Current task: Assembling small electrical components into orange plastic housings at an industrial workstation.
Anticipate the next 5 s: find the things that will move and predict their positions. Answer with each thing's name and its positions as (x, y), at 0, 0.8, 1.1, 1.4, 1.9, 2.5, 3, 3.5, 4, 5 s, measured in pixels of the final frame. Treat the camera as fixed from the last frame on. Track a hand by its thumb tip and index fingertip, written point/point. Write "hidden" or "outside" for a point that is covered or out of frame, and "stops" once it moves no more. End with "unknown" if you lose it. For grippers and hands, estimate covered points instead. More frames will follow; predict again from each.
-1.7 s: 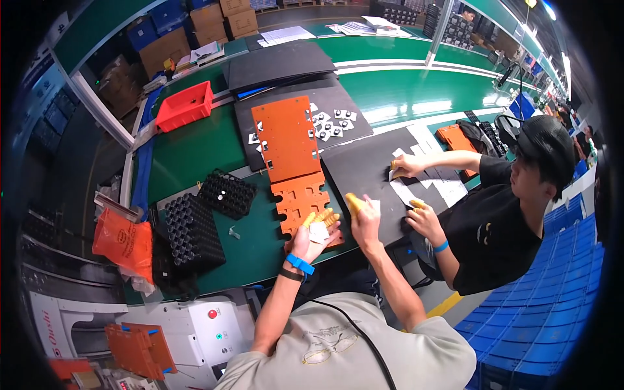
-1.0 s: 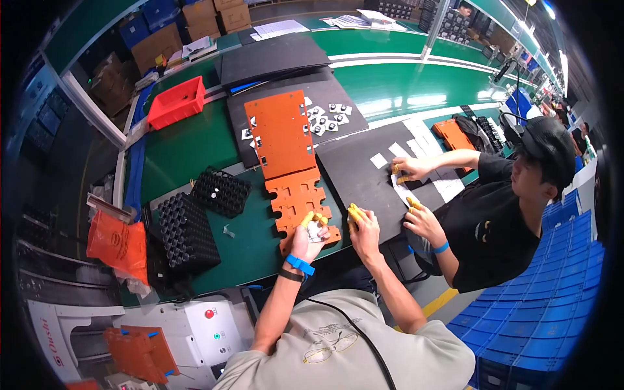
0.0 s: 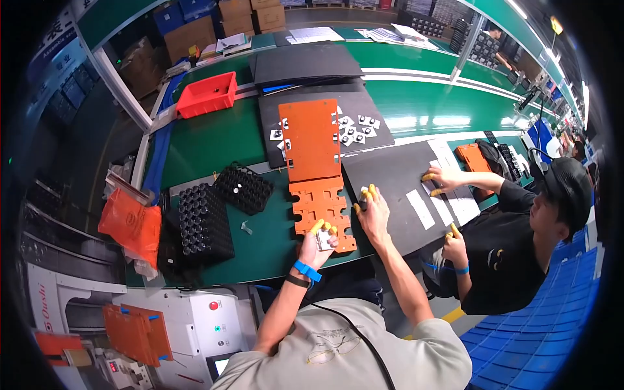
stack of white square pieces: (326, 239) (322, 243) (309, 254) (295, 256) (278, 261) (247, 274) (226, 275) (239, 273) (248, 273) (276, 255)
white square piece: (367, 192) (374, 200) (368, 218) (362, 221) hidden hidden hidden hidden hidden hidden
small black round component: hidden hidden hidden hidden hidden hidden (233, 256) (247, 255) (261, 254) hidden
white square piece: hidden hidden hidden hidden hidden hidden hidden (240, 260) (253, 258) (343, 191)
left hand: (319, 220)/(326, 226) (318, 223)/(322, 228) (307, 240)/(316, 234) (289, 243)/(300, 236) (262, 244)/(273, 244) (239, 273)/(246, 260) (237, 272)/(218, 254) (257, 266)/(234, 247) (269, 265)/(249, 247) (289, 245)/(288, 238)
right hand: (359, 204)/(366, 190) (352, 229)/(368, 201) (372, 213)/(373, 206) (363, 222)/(364, 211) (280, 251)/(267, 242) (209, 213)/(215, 203) (237, 257)/(235, 250) (255, 257)/(248, 247) (271, 255)/(262, 244) (349, 187)/(356, 191)

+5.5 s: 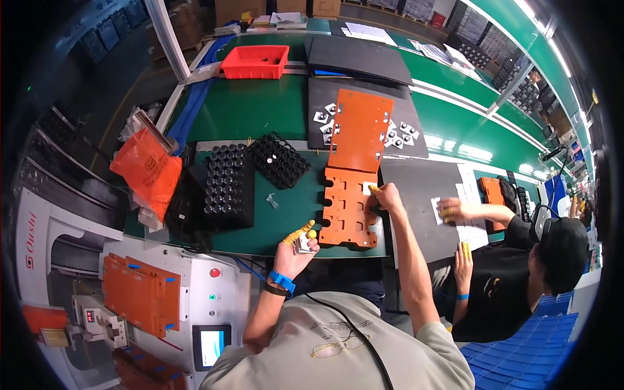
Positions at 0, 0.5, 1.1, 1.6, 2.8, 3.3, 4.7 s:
stack of white square pieces: (304, 244) (305, 255) (275, 263) (265, 252) (296, 243) hidden (287, 255)
small black round component: hidden hidden hidden (264, 199) (317, 232) hidden hidden
white square piece: hidden hidden hidden hidden (311, 233) (341, 240) (371, 207)
left hand: (297, 227)/(311, 222) (296, 237)/(313, 236) (269, 254)/(280, 245) (257, 247)/(267, 230) (322, 241)/(310, 215) (338, 243)/(346, 219) (276, 242)/(296, 240)
right hand: (371, 187)/(376, 193) (382, 188)/(384, 192) (244, 166)/(250, 158) (263, 201)/(269, 194) (325, 235)/(321, 226) (347, 239)/(353, 240) (255, 174)/(260, 167)

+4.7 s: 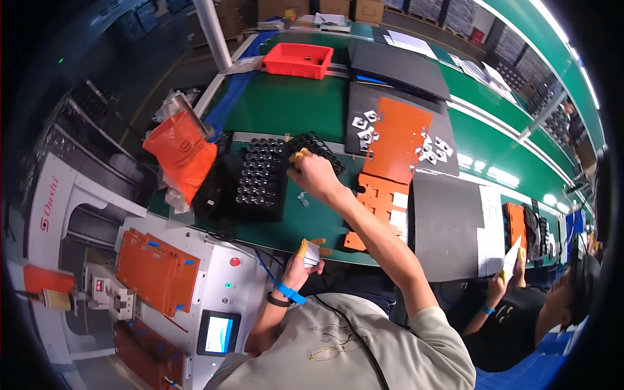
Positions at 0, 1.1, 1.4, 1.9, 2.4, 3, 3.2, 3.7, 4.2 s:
stack of white square pieces: (311, 254) (310, 236) (316, 241) (329, 246) (339, 250) (329, 245) (321, 244) (290, 253) (275, 248)
white square piece: hidden (321, 228) (332, 232) (354, 247) (401, 238) (396, 238) stops
left hand: (302, 240)/(322, 241) (328, 237)/(320, 215) (344, 243)/(330, 218) (357, 253)/(362, 229) (356, 252)/(353, 233) (335, 244)/(335, 224) (321, 239)/(328, 224) (288, 248)/(299, 233) (280, 251)/(280, 227)
right hand: (290, 172)/(297, 165) (334, 232)/(333, 225) (340, 240)/(340, 229) (359, 246)/(359, 240) (405, 240)/(405, 242) (400, 240)/(399, 242) (399, 239)/(407, 246) (288, 148)/(293, 144) (275, 174)/(274, 163)

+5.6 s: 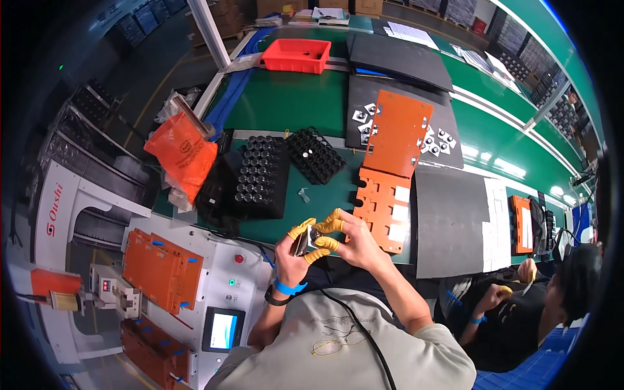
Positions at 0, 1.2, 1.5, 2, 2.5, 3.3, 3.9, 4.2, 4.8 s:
stack of white square pieces: (299, 244) hidden hidden (326, 235) (314, 250) (304, 244) (310, 251) (313, 253) (320, 256)
small black round component: hidden hidden hidden hidden hidden (324, 235) (330, 245) (332, 248) (344, 252)
white square piece: (309, 236) (358, 181) (365, 185) stops
white square piece: hidden hidden hidden hidden hidden (311, 236) (321, 246) (326, 250) (341, 252)
left hand: (327, 246)/(312, 222) (353, 179)/(347, 178) (357, 184)/(355, 182) (322, 223)/(334, 226) (304, 245)/(320, 247) (327, 246)/(314, 221) (335, 262)/(324, 234) (337, 264)/(330, 238) (350, 268)/(336, 238)
right hand: (321, 243)/(321, 228) (373, 236)/(370, 228) (381, 236)/(379, 229) (306, 201)/(307, 189) (259, 200)/(270, 192) (328, 240)/(325, 230) (331, 252)/(332, 238) (335, 256)/(337, 243) (346, 260)/(346, 245)

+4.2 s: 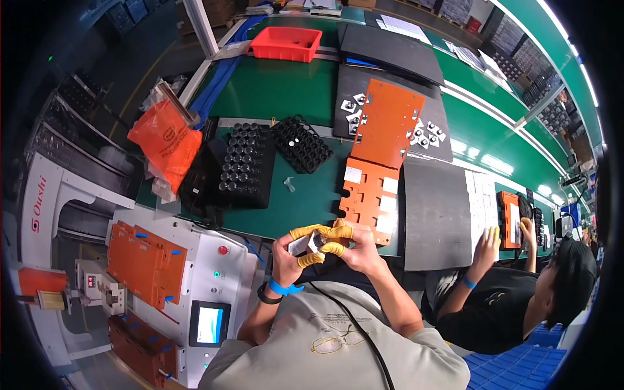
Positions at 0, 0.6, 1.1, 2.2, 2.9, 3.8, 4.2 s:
stack of white square pieces: (299, 245) (306, 247) (309, 252) hidden hidden (293, 231) (295, 219)
small black round component: (319, 240) (331, 244) (330, 247) hidden hidden hidden hidden
small black round component: hidden hidden hidden hidden hidden (263, 173) (303, 211)
white square piece: (314, 242) (327, 245) (326, 248) (349, 213) (349, 194) stops
left hand: (325, 257)/(316, 228) (338, 260)/(323, 229) (336, 264)/(324, 234) (339, 213)/(335, 209) (339, 190)/(331, 187) (278, 222)/(295, 219) (291, 229)/(294, 201)
right hand: (323, 248)/(324, 234) (333, 252)/(333, 237) (333, 259)/(334, 245) (365, 229)/(362, 221) (329, 234)/(328, 229) (261, 176)/(270, 170) (308, 219)/(308, 207)

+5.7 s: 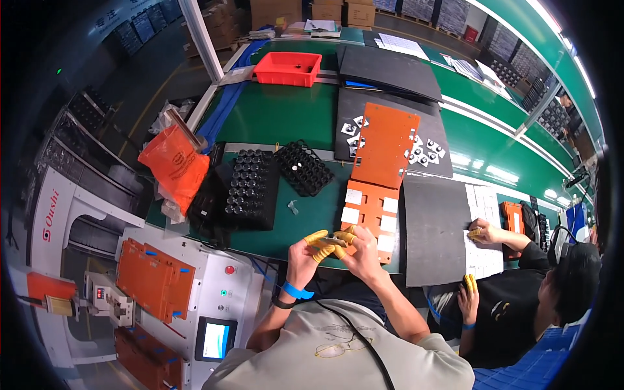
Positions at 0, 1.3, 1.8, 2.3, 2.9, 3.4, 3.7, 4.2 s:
orange hinged fixture: (374, 184) (378, 184) (366, 217) (370, 222) (369, 204) (306, 205) (230, 217) (150, 254)
orange hinged fixture: (154, 278) (154, 278) (154, 278) (154, 278) (149, 273) (136, 276) (145, 316) (213, 370)
white square piece: (333, 241) (351, 234) hidden hidden hidden hidden hidden hidden
left hand: (330, 245)/(326, 235) (348, 232)/(332, 234) (339, 255)/(330, 242) (345, 268)/(336, 260) (168, 284)/(181, 275) (144, 280)/(143, 273) (170, 327)/(161, 318) (258, 382)/(242, 378)
right hand: (337, 249)/(341, 238) (410, 130)/(424, 124) (380, 273)/(389, 261) (395, 248)/(387, 241) (408, 241)/(395, 226) (359, 250)/(341, 223) (279, 238)/(257, 220) (153, 256)/(152, 258)

